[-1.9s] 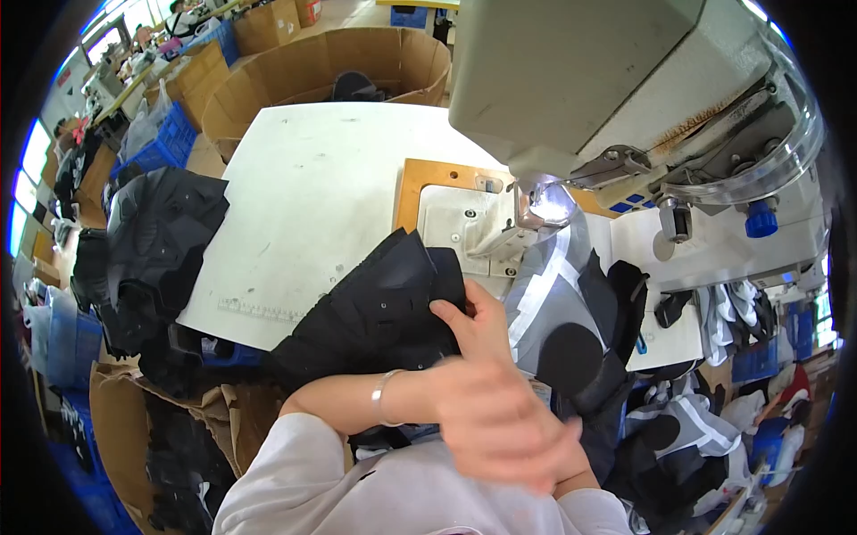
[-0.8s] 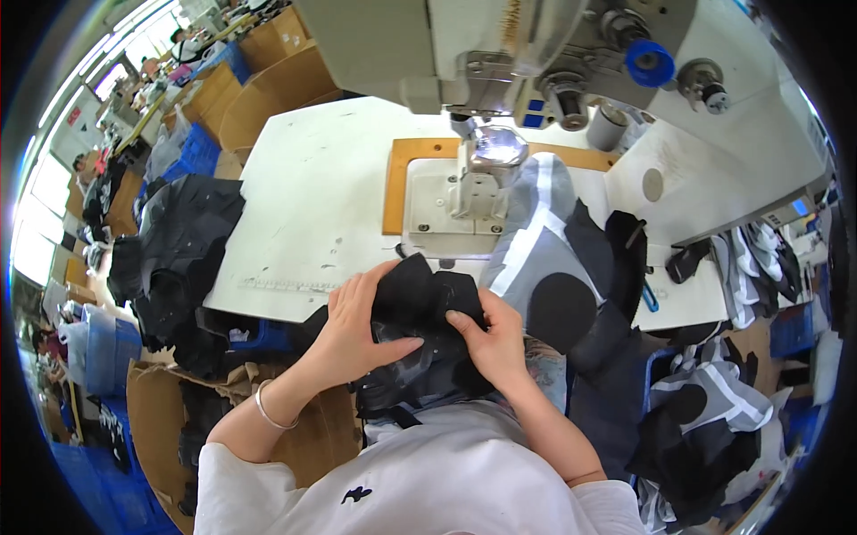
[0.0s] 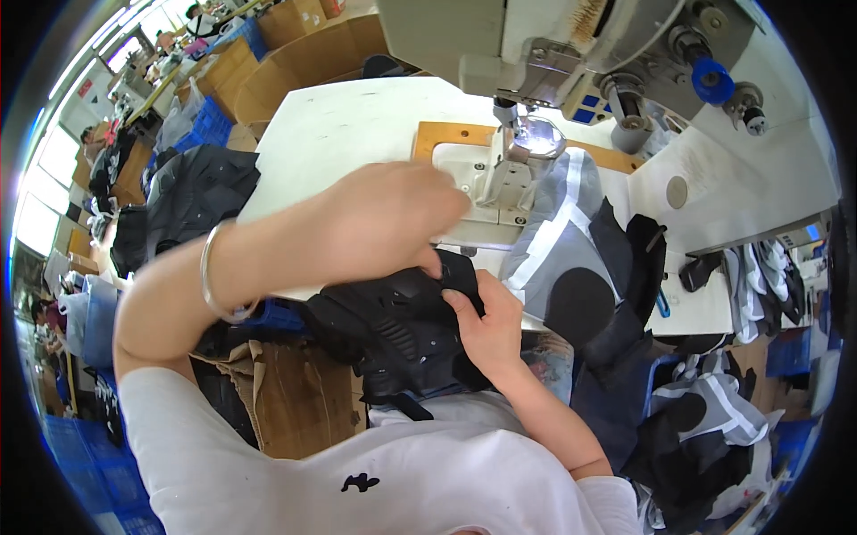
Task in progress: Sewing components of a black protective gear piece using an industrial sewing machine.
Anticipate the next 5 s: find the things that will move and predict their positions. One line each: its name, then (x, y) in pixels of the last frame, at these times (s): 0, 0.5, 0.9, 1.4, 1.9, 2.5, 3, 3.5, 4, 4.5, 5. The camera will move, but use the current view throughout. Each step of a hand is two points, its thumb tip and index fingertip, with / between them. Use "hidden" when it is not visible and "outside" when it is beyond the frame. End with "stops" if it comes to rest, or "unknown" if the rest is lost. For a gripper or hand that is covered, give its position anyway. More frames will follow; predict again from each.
black molded protective panel: (399, 328) (405, 341) (414, 331) (423, 337) (406, 311) (375, 241) (429, 255) (426, 249) (430, 245) stops
gray, white and black fabric piece: (576, 265) (576, 265) (576, 265) (580, 267) (569, 267) (593, 274) (573, 256) (563, 253) (561, 254) stops
left hand: (449, 269)/(449, 208) (432, 318)/(366, 308) (416, 307)/(378, 256) (419, 306)/(388, 288) (398, 243)/(406, 252) (353, 122)/(354, 138) (477, 126)/(477, 127) (471, 129)/(469, 117) (467, 138)/(464, 118) stops
right hand: (449, 293)/(466, 284) (433, 297)/(452, 295) (436, 295)/(452, 292) (597, 241)/(601, 212) (603, 240)/(617, 229) (598, 215)/(602, 202) (545, 178)/(563, 165) (548, 167)/(567, 158) (548, 172)/(558, 172) (544, 171)/(555, 162) (545, 171)/(552, 160)

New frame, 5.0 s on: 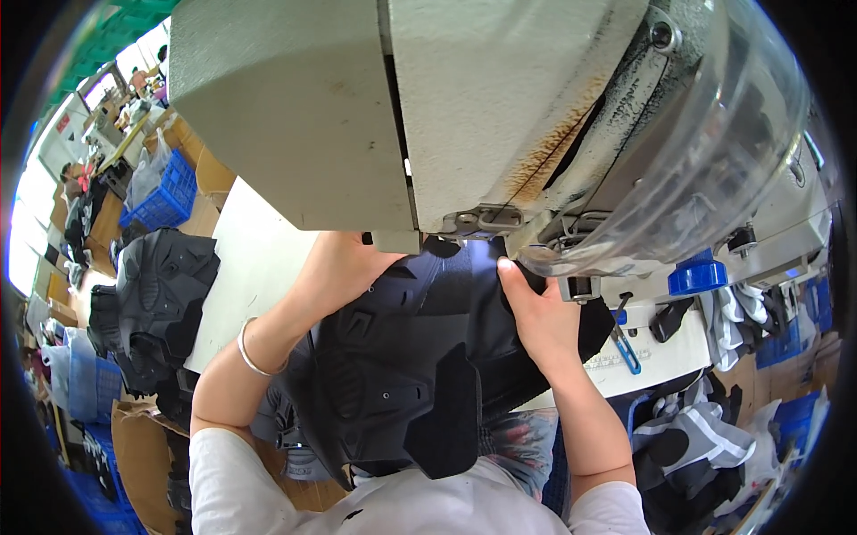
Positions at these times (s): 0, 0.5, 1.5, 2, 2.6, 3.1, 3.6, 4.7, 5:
gray, white and black fabric piece: (517, 341) (516, 338) (517, 337) (524, 332) (527, 338) stops
left hand: (418, 248)/(413, 218) (411, 229)/(409, 213) (417, 229)/(417, 211) (425, 223)/(430, 217) (428, 222)/(436, 220) (419, 222)/(426, 211) (421, 222)/(431, 210) (413, 245)/(399, 243) (411, 246)/(395, 225)
right hand: (501, 267)/(510, 249) (505, 261)/(515, 244) (503, 251)/(520, 255) (505, 256)/(530, 254) (491, 284)/(527, 253) (497, 281)/(526, 249) (500, 272)/(528, 246) (507, 309)/(491, 295) (506, 302)/(492, 293)

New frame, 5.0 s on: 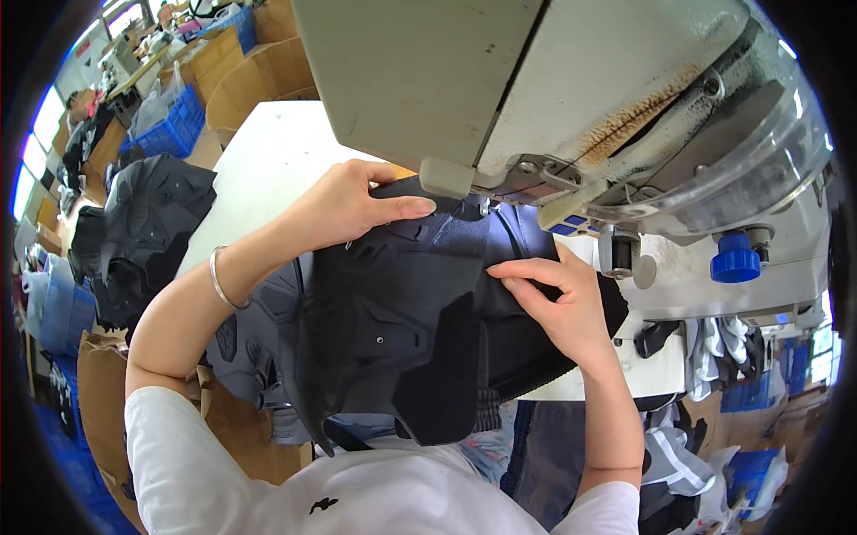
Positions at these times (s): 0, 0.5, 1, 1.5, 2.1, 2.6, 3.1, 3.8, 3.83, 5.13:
black molded protective panel: (364, 321) (370, 319) (370, 318) (371, 318) (368, 317) (370, 312) (371, 306) (357, 291) (357, 290) (380, 286)
gray, white and black fabric piece: (529, 324) (534, 318) (537, 317) (537, 321) (537, 320) (541, 316) (542, 309) (530, 307) (531, 308) (559, 298)
left hand: (428, 206)/(411, 184) (432, 206)/(416, 187) (431, 195)/(414, 197) (424, 188)/(415, 196) (425, 197)/(416, 192) (428, 194)/(413, 187) (426, 185)/(417, 177) (416, 185)/(419, 184) (414, 184)/(417, 178) (376, 200)/(368, 146)
right hand: (514, 280)/(501, 269) (516, 275)/(507, 270) (519, 265)/(510, 252) (517, 266)/(512, 245) (517, 268)/(513, 243) (520, 255)/(514, 236) (519, 242)/(539, 252) (514, 250)/(513, 227) (515, 251)/(514, 230) (566, 369)/(618, 338)

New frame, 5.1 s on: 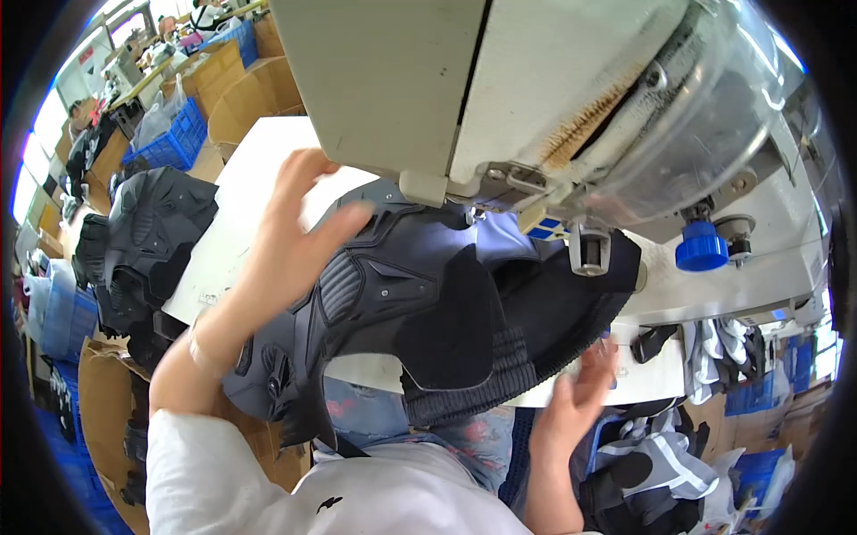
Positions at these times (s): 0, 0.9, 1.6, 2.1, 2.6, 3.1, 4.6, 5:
black molded protective panel: (362, 294) (343, 284) (328, 276) (333, 279) (338, 286) (340, 283) (334, 267) (333, 257)
gray, white and black fabric piece: (546, 301) (553, 295) (535, 301) (544, 296) (551, 288) (563, 281) (547, 281) (549, 281)
left hand: (354, 211)/(345, 160) (452, 347)/(447, 299) (395, 350)/(420, 325) (411, 353)/(426, 334) (422, 354)/(434, 338) (433, 354)/(444, 333) (422, 348)/(440, 324) (430, 341)/(446, 318)
right hand: (556, 373)/(611, 339) (503, 341)/(502, 310) (449, 345)/(472, 313) (461, 342)/(475, 308) (481, 335)/(468, 322) (491, 327)/(488, 308) (459, 315)/(462, 296) (468, 309)/(470, 292)

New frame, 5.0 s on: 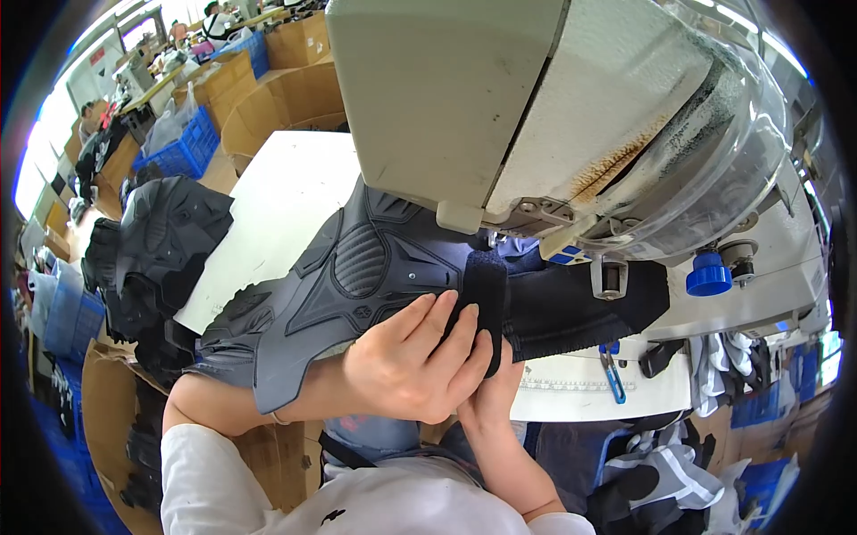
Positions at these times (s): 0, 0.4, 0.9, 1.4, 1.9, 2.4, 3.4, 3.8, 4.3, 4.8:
black molded protective panel: (364, 274) (358, 245) (366, 261) (358, 246) (358, 229) (365, 232) (363, 366) (378, 379) (358, 450) (351, 458)
gray, white and black fabric piece: (565, 302) (554, 310) (554, 310) (558, 307) (555, 308) (556, 311) (491, 408) (486, 436) (505, 459) (483, 458)
left hand: (459, 357)/(476, 335) (434, 300)/(454, 268) (447, 341)/(465, 323) (439, 332)/(455, 319) (422, 312)/(441, 302) (425, 310)/(445, 302) (432, 352)/(445, 263) (449, 378)/(463, 328) (391, 518)/(403, 517) outside/(391, 526)
right hand: (489, 328)/(491, 312) (465, 340)/(482, 311) (469, 335)/(472, 309) (460, 338)/(468, 310) (452, 330)/(461, 298) (453, 326)/(465, 301) (439, 454)/(445, 440) (461, 459)/(491, 430) (558, 497)/(558, 485) (509, 497)/(506, 487)

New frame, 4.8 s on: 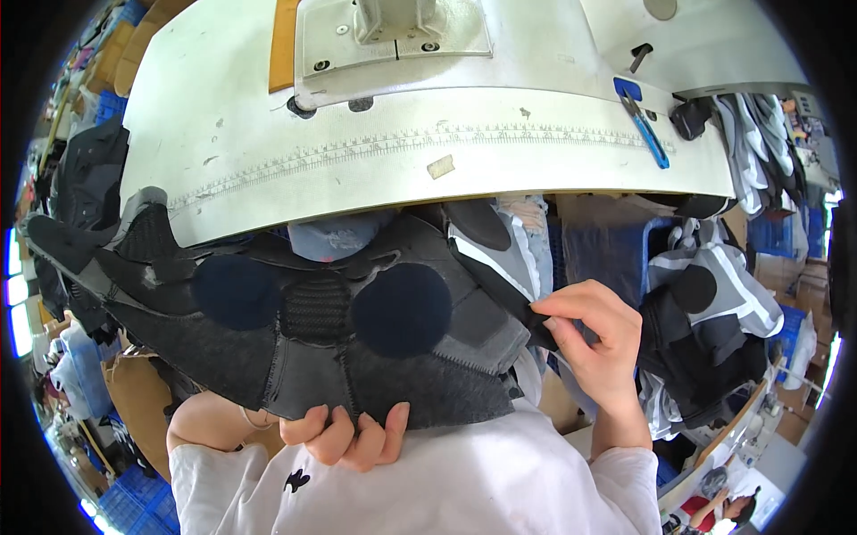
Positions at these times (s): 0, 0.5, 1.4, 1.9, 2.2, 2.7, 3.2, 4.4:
black molded protective panel: (315, 321) (298, 325) (276, 331) (273, 335) (274, 331) stops
gray, white and black fabric piece: (498, 265) (491, 273) (471, 297) (468, 280) (466, 271) (462, 258) (464, 243) (474, 297)
left hand: (395, 435)/(397, 408) (347, 427)/(361, 424) (336, 437)/(329, 423) (338, 436)/(329, 423) (337, 430)/(330, 423) unknown
right hand: (552, 322)/(545, 306) (517, 354)/(524, 346) (483, 391)/(475, 367) (452, 370)/(430, 353) (455, 355)/(435, 339) (453, 355)/(440, 339) (431, 341)/(422, 328) (640, 144)/(641, 127)

